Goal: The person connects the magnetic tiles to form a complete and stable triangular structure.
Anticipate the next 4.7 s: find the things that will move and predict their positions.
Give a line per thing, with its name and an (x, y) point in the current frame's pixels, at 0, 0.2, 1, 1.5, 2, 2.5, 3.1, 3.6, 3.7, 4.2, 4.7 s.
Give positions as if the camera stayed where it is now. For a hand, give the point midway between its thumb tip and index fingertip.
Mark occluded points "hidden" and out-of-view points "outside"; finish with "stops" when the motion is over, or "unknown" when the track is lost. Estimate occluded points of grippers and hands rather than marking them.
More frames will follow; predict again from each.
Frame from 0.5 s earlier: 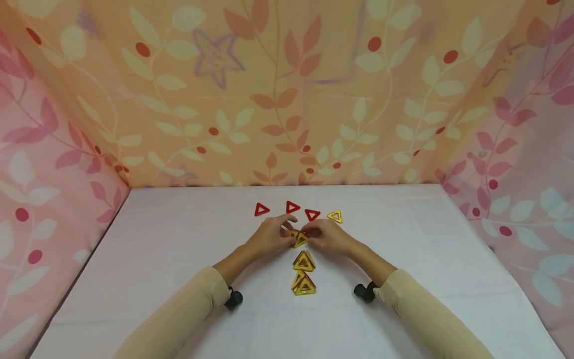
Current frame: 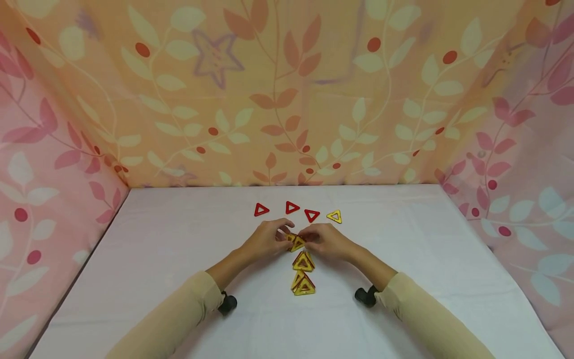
red triangular magnetic tile: (261, 209) (261, 209) (261, 209) (263, 209) (269, 216) (279, 221) (286, 222) stops
red triangular magnetic tile: (311, 215) (311, 215) (311, 215) (310, 215) (309, 218) (307, 221) (304, 223) (300, 223) stops
left hand: (293, 238) (290, 235) (256, 205) (257, 206) (263, 210) (274, 214) (281, 216) stops
right hand: (300, 242) (303, 239) (319, 213) (313, 217) (312, 219) (309, 221) (305, 222) (299, 222) stops

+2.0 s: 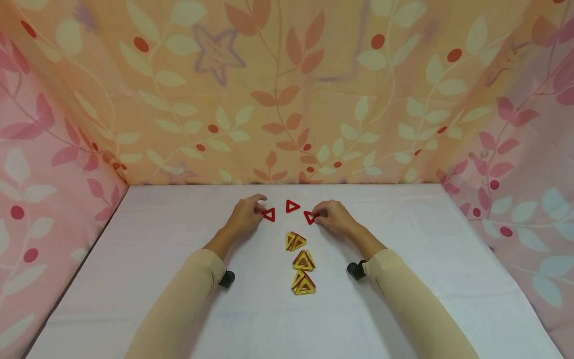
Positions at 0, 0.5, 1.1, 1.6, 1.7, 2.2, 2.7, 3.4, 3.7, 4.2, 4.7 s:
red triangular magnetic tile: (269, 214) (280, 220) (287, 221) (286, 221) (286, 221) (287, 221) (287, 220) (289, 220) stops
red triangular magnetic tile: (309, 217) (307, 221) (304, 222) (300, 222) stops
left hand: (264, 209) (275, 213) (282, 215) (282, 215) (282, 215) (283, 215) (283, 214) (288, 212) stops
right hand: (312, 218) (309, 220) (305, 221) (299, 221) (299, 221) (298, 221) (297, 221) (297, 221) (297, 221) (297, 221) (300, 210)

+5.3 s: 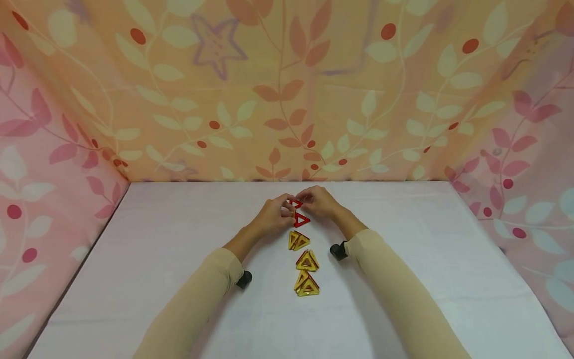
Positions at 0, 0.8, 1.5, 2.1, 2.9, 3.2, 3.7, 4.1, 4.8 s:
red triangular magnetic tile: (297, 203) (300, 206) (303, 209) (304, 214) (304, 214) (304, 213) (304, 214) (302, 216) (301, 218)
right hand: (298, 203) (303, 208) (304, 207) (306, 208) (306, 211) (305, 210) (304, 207) (303, 213) (301, 217)

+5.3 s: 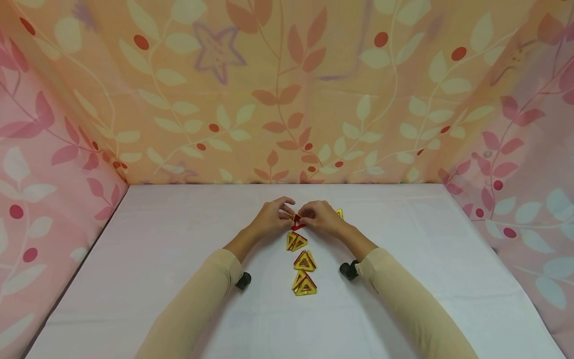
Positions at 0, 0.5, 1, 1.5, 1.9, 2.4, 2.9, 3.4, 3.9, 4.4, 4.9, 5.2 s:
yellow triangular magnetic tile: (340, 213) (340, 213) (340, 213) (340, 213) (336, 219) (329, 222) (318, 221) (310, 221) stops
right hand: (297, 220) (298, 220) (306, 216) (339, 209) (339, 216) (330, 221) (318, 222) (311, 222) (309, 222) stops

